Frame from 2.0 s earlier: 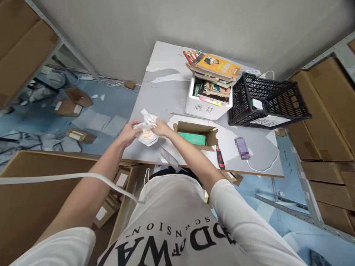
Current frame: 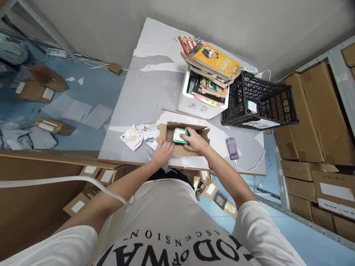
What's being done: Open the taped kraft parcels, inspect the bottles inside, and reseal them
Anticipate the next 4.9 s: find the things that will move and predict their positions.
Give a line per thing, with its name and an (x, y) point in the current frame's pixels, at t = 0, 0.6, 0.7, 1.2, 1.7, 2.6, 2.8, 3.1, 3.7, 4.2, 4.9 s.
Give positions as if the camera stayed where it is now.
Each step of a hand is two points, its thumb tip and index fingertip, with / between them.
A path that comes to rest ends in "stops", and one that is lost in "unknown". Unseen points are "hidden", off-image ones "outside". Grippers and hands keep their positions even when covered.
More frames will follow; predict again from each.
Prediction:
kraft mailer box with flaps: (184, 139) (188, 122) (188, 122) (195, 123) stops
green and white product box: (181, 136) (214, 153) (207, 156) (197, 155) (202, 153) (202, 154) (201, 154) (201, 154) (202, 156) (197, 156) (193, 153)
left hand: (171, 151)/(175, 145) (176, 140)/(179, 128) (177, 142)/(179, 127) (195, 163)/(194, 147) (196, 164)/(193, 164) (196, 156)/(197, 150) (194, 154)/(196, 150) (195, 155)/(196, 149) (193, 154)/(197, 151) (196, 167)/(197, 153) (192, 160)/(194, 148)
right hand: (186, 144)/(181, 136) (212, 160)/(220, 150) (205, 162)/(211, 153) (192, 162)/(195, 150) (200, 158)/(199, 149) (202, 157)/(198, 154) (212, 154)/(208, 154) (215, 156)/(211, 157) (206, 168)/(199, 162) (198, 160)/(197, 152) (202, 162)/(196, 152)

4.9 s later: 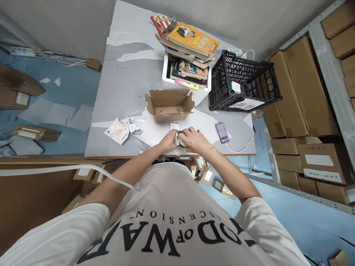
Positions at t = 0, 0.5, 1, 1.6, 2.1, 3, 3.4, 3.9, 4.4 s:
green and white product box: (177, 137) (169, 135) (175, 135) (177, 133) (180, 130) stops
cream insulated bottle: (181, 137) (190, 136) (188, 126) (187, 119) (190, 130) (200, 132) (199, 131) (194, 129) (195, 126)
left hand: (180, 146)/(181, 134) (175, 143)/(172, 130) (176, 146)/(169, 128) (194, 144)/(183, 122) (194, 153)/(183, 130) (186, 150)/(184, 139) (189, 151)/(185, 137) (177, 141)/(180, 138) (187, 148)/(179, 135)
right hand: (186, 145)/(180, 136) (203, 144)/(196, 129) (202, 140)/(199, 135) (196, 136)/(189, 131) (204, 114)/(203, 110) (227, 116)/(215, 110) (222, 113)/(215, 110) (227, 116)/(213, 111) (215, 114)/(217, 110)

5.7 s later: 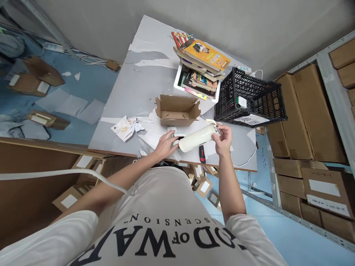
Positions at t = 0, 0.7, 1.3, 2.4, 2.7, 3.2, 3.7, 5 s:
green and white product box: (177, 137) (173, 142) (177, 142) (181, 141) (177, 139) (178, 137) hidden (252, 104)
cream insulated bottle: (198, 137) (190, 136) (183, 141) hidden hidden hidden hidden hidden
crumpled white label paper: (126, 128) (126, 128) (126, 128) (126, 128) (126, 128) (126, 128) (126, 128) (134, 122)
left hand: (178, 144)/(179, 138) (179, 148)/(173, 143) (180, 150)/(174, 138) (177, 147)/(178, 140) (175, 146)/(175, 137) (174, 145)/(175, 136) (164, 144)/(161, 137) (144, 127)/(121, 119)
right hand: (213, 134)/(219, 129) (200, 138)/(206, 131) (184, 150)/(180, 139) (181, 149)/(185, 133) (180, 142)/(176, 137) (175, 146)/(172, 138) unknown

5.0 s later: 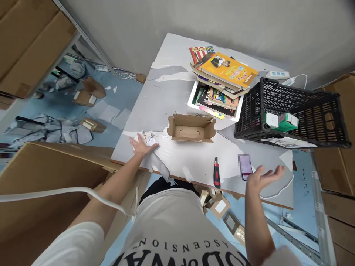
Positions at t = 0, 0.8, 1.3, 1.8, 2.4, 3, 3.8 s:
kraft mailer box with flaps: (191, 128) (192, 133) (188, 149) (189, 153) (185, 159) (182, 160) (180, 159)
crumpled white label paper: (149, 139) (159, 135) stops
red and black utility knife: (216, 173) (216, 173) (216, 173) (216, 173) (216, 173) (221, 162) (204, 167)
left hand: (157, 145)/(138, 135) (176, 145)/(175, 137) (166, 153)/(169, 148) (171, 158)/(169, 151) (174, 160)/(172, 153) (178, 170)/(183, 169) (179, 171)/(182, 168)
right hand: (262, 168)/(281, 166) (204, 143)/(207, 143) (206, 164)/(204, 161) (203, 170)/(205, 172) (201, 164)/(203, 169) (217, 170)/(221, 160) (210, 175)/(196, 165)

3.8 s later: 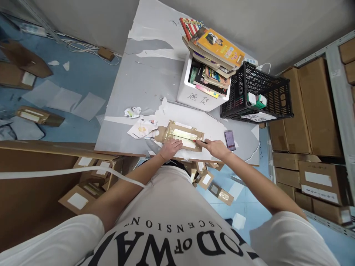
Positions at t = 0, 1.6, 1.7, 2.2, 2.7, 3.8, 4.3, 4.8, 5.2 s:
kraft mailer box with flaps: (182, 137) (183, 140) (183, 140) (183, 137) (182, 137) (203, 155) (235, 209) (223, 191) (221, 178)
crumpled white label paper: (143, 129) (142, 126) (147, 125) (159, 110) (162, 120) (170, 148) (209, 188) (210, 180) hidden
red and black utility knife: (203, 142) (209, 149) stops
left hand: (180, 148)/(183, 146) (150, 130)/(139, 107) (153, 132)/(146, 115) (162, 112)/(156, 99) unknown
right hand: (210, 147)/(196, 141) (194, 144)/(199, 137) (194, 143)/(198, 137) (194, 141)/(198, 137) (194, 141)/(199, 137) (224, 163)/(217, 153) (244, 225)/(235, 214) (230, 198)/(225, 197) (226, 190)/(224, 188)

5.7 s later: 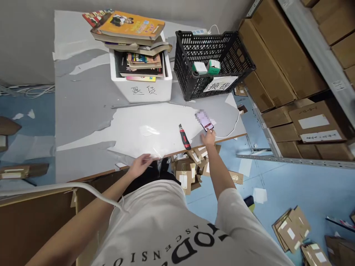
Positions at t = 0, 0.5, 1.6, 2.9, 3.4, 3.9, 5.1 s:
sealed kraft parcel with white label: hidden hidden (84, 238) (84, 238) (83, 240) (93, 230) outside
left hand: (155, 162)/(152, 158) (101, 173)/(100, 172) (61, 250)/(63, 246) (90, 238)/(93, 243) (99, 228)/(100, 242) unknown
right hand: (202, 135)/(206, 130) (199, 127)/(205, 123) (11, 194)/outside (82, 219)/(85, 215) (82, 230)/(77, 227) (91, 222)/(88, 217) outside

